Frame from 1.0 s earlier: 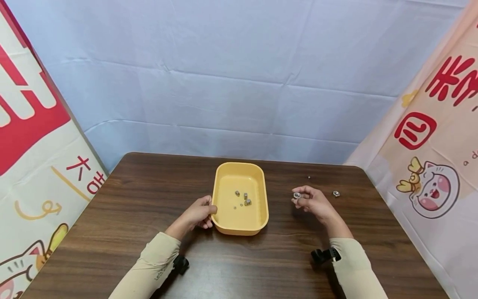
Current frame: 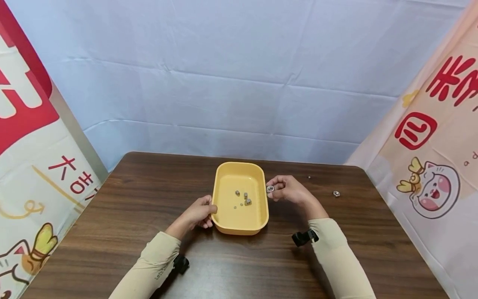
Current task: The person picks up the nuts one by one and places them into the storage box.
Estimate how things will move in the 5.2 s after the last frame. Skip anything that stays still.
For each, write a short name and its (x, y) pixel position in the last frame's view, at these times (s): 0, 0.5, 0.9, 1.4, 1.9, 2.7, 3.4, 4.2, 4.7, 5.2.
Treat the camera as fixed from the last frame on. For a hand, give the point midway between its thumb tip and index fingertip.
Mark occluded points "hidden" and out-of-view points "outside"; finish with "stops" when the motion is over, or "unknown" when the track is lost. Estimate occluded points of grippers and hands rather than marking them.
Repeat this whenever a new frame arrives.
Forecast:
large silver hex nut: (270, 189) (262, 188) (257, 188) hidden hidden (255, 195) stops
right hand: (274, 191) (266, 190) (264, 190) (263, 186) (259, 184) (252, 188) (271, 190) (288, 196) (298, 200) (308, 204)

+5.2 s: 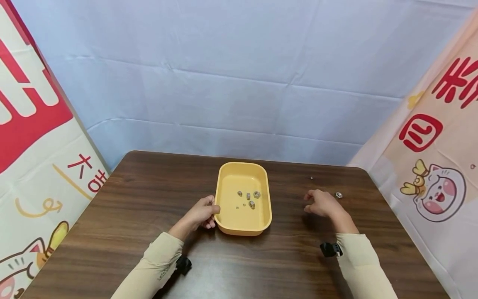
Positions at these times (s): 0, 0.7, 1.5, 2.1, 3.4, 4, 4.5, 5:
medium silver hex nut: (315, 204) (315, 204) (315, 204) (315, 205) (315, 200) (312, 201) (302, 200) (292, 195)
right hand: (310, 204) (324, 210) (325, 205) (320, 207) (319, 201) (317, 202) (307, 201) (297, 197)

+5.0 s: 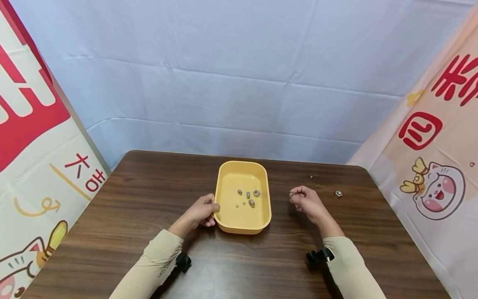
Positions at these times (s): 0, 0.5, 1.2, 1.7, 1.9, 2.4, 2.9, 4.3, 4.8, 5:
medium silver hex nut: (291, 194) (280, 187) (263, 184) (252, 183) (248, 183) (238, 187) hidden (226, 224) stops
right hand: (296, 196) (285, 189) (268, 187) (258, 185) (254, 184) (245, 188) (244, 192) (250, 193) (258, 195) (263, 195)

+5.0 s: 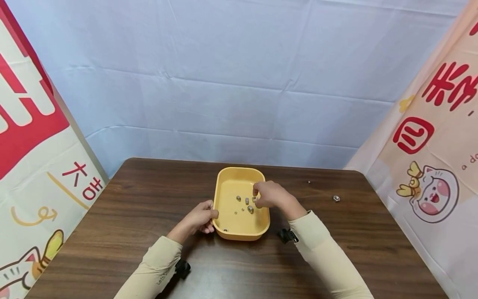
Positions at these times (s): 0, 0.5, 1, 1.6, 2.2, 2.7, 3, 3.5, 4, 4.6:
right hand: (261, 200) (273, 201) (282, 203) (296, 205) (304, 204) (312, 200) (313, 196) (316, 187) (317, 184) (314, 184)

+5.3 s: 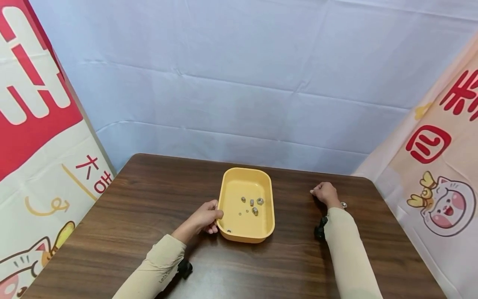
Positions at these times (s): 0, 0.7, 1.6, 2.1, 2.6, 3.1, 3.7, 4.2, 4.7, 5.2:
right hand: (319, 192) (319, 194) (318, 189) (316, 191) (318, 192) (314, 194) (306, 193) (298, 189) (290, 184) (281, 182)

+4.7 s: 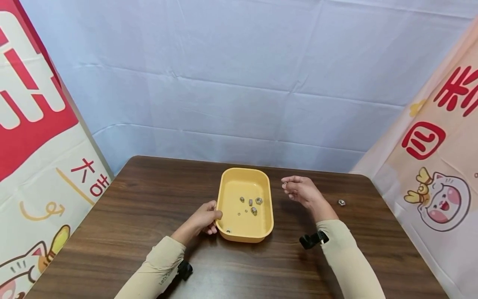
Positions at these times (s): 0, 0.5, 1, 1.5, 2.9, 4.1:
right hand: (288, 183) (279, 181) (266, 182) (257, 188) (259, 189) (273, 195)

